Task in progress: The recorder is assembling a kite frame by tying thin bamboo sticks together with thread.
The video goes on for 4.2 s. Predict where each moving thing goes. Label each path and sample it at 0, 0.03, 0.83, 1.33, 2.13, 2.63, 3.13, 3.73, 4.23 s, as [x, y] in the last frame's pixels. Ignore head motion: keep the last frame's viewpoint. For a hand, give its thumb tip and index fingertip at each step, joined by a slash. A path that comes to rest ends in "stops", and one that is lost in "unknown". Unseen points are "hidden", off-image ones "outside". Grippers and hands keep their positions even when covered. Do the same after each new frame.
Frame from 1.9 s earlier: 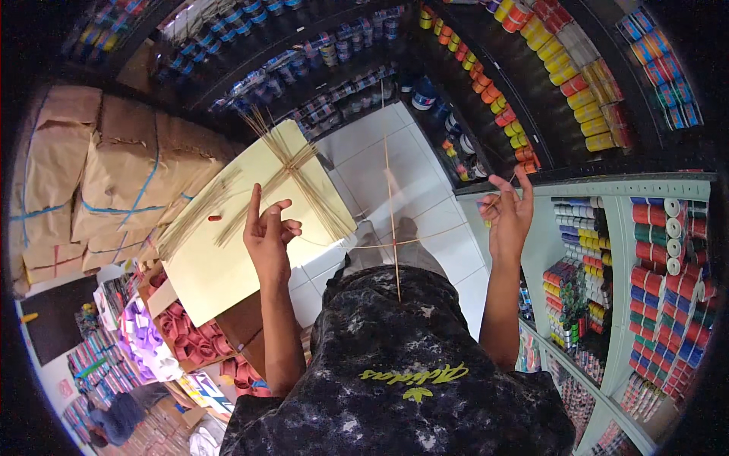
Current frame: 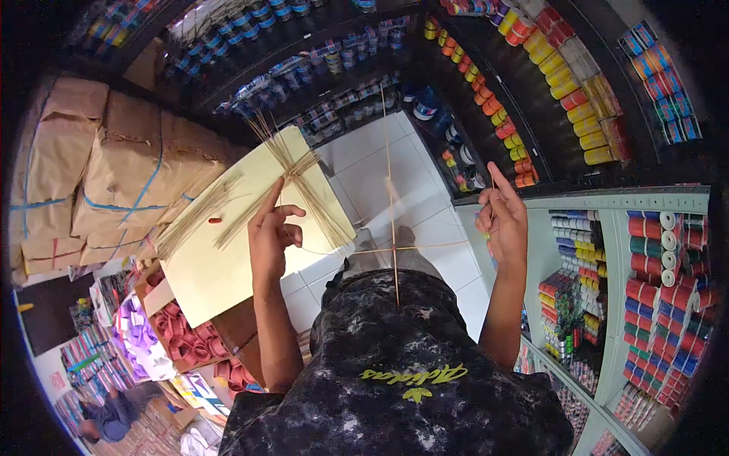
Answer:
left hand: [280, 212]/[281, 182] [279, 213]/[281, 182] [279, 203]/[286, 181] [280, 206]/[291, 182] [284, 211]/[293, 182] [289, 216]/[303, 187] stops

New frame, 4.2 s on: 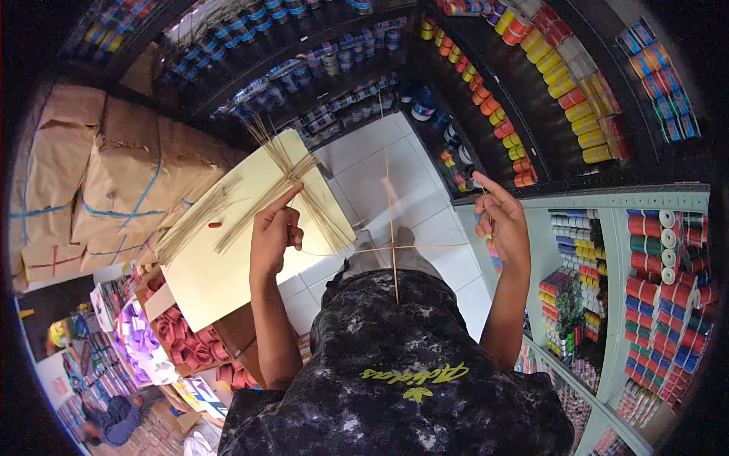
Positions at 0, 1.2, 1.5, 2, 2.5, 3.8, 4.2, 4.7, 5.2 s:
bamboo cross kite frame with thread: [393, 247] [395, 250] [395, 250] [395, 251] [403, 237] [415, 222] [421, 216] [422, 201] [421, 203]
left hand: [288, 217]/[299, 187] [286, 220]/[299, 192] [287, 219]/[299, 193] [288, 220]/[295, 190] [286, 208]/[278, 188] [305, 210]/[297, 188] [309, 205]/[302, 184] [324, 147]/[330, 138] [361, 83]/[366, 75]
right hand: [486, 200]/[476, 177] [487, 203]/[481, 178] [487, 205]/[481, 178] [488, 198]/[485, 173] [488, 192]/[490, 178] [436, 225]/[427, 232] [422, 230]/[412, 236] [427, 220]/[417, 222] [429, 224]/[418, 226]

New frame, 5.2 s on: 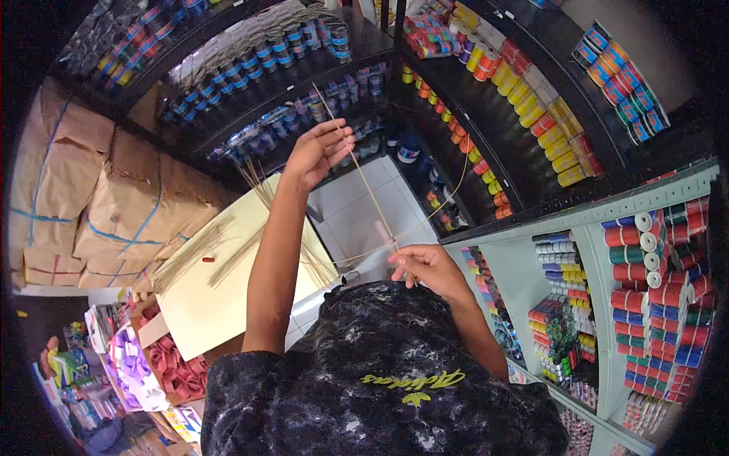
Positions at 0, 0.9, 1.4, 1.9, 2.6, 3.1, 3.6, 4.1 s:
bamboo cross kite frame with thread: [393, 239] [391, 247] [392, 250] [394, 250] [385, 253] [387, 246] [380, 240] [345, 246]
left hand: [337, 131]/[342, 123] [334, 147]/[336, 138] [324, 152]/[330, 154] [322, 167]/[327, 165] [358, 210]/[360, 210] [384, 248]/[384, 243] [376, 243]/[379, 229] [347, 241]/[355, 234]
right hand: [400, 259]/[391, 261] [399, 266]/[389, 269] [395, 269]/[386, 271] [394, 264]/[387, 266] [386, 269]/[380, 270] [388, 261]/[382, 262] [379, 260]/[372, 258] [412, 243]/[402, 238]

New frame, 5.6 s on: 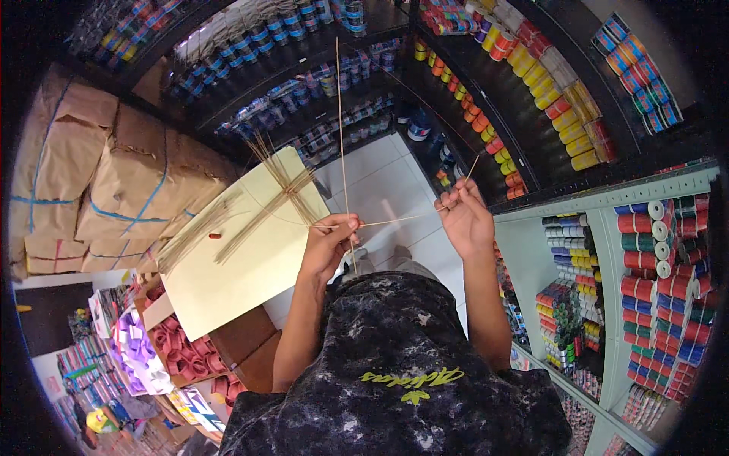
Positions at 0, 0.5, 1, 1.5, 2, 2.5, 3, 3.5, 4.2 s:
bamboo cross kite frame with thread: [350, 225] [348, 223] [341, 222] [334, 225] [329, 224] [329, 221] [331, 220] stops
left hand: [351, 221]/[355, 217] [351, 219]/[353, 216] [345, 219]/[347, 215] [337, 220]/[340, 217] [333, 220]/[335, 218] [333, 218]/[335, 215] stops
right hand: [464, 189]/[463, 186] [464, 189]/[463, 183] [465, 185]/[460, 180] [452, 197]/[454, 175] [434, 207]/[439, 191] [434, 203]/[441, 191] [436, 201]/[443, 189] [438, 199]/[444, 189] [439, 198]/[449, 167]

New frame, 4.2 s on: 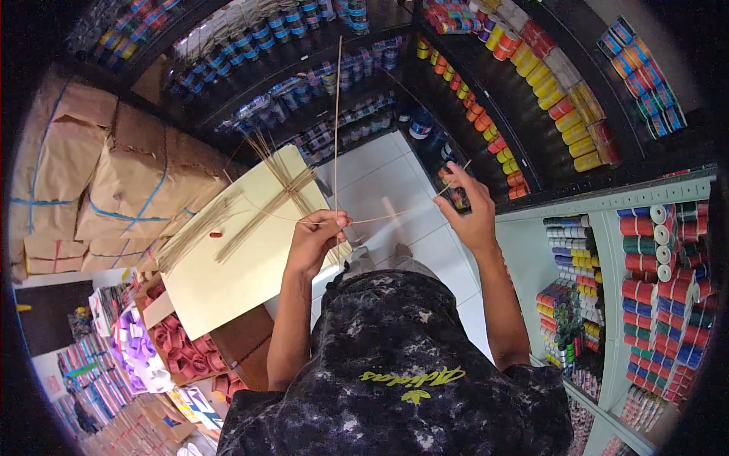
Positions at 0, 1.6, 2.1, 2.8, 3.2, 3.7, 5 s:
bamboo cross kite frame with thread: [337, 222] [355, 214] [355, 211] [358, 211] stops
left hand: [341, 220]/[343, 216] [360, 215]/[362, 208] [361, 214]/[360, 204] [354, 219]/[356, 205] stops
right hand: [442, 199]/[452, 168] [458, 187]/[450, 181] [453, 188]/[445, 187] [454, 188]/[446, 187] [453, 190]/[444, 191] [451, 187]/[443, 190] [449, 194]/[442, 190]

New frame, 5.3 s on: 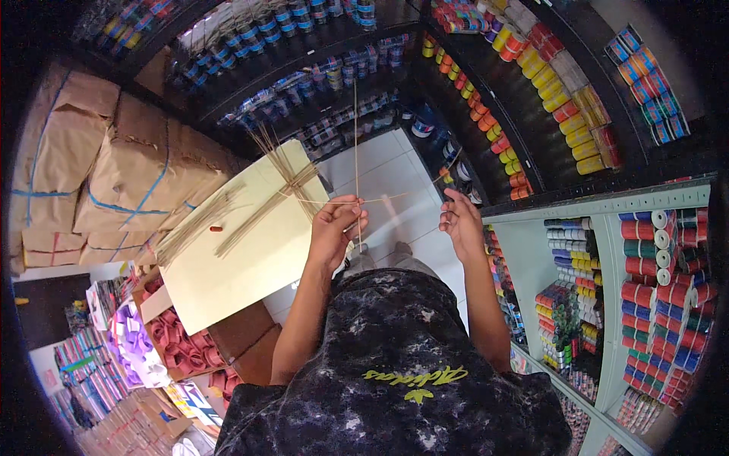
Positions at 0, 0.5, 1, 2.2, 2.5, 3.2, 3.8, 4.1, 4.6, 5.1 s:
bamboo cross kite frame with thread: [358, 202] [363, 208] [367, 222] [373, 215] [370, 211] [371, 195] [375, 197] [371, 195] [375, 195] [379, 196]
left hand: [356, 211]/[354, 198] [361, 215]/[360, 206] [366, 234]/[364, 221] [384, 187]/[386, 181] [372, 175]/[382, 174] [366, 175]/[381, 177] [376, 177]/[386, 187] [369, 175]/[379, 182] [365, 179]/[375, 183] [371, 190]/[374, 185]
right hand: [456, 197]/[447, 192] [424, 198]/[417, 187] [416, 191]/[406, 201] [379, 216]/[378, 226] [374, 213]/[371, 224] [400, 198]/[394, 196] [392, 178]/[389, 150] [398, 173]/[397, 140] [386, 185]/[374, 163] [385, 190]/[383, 178]

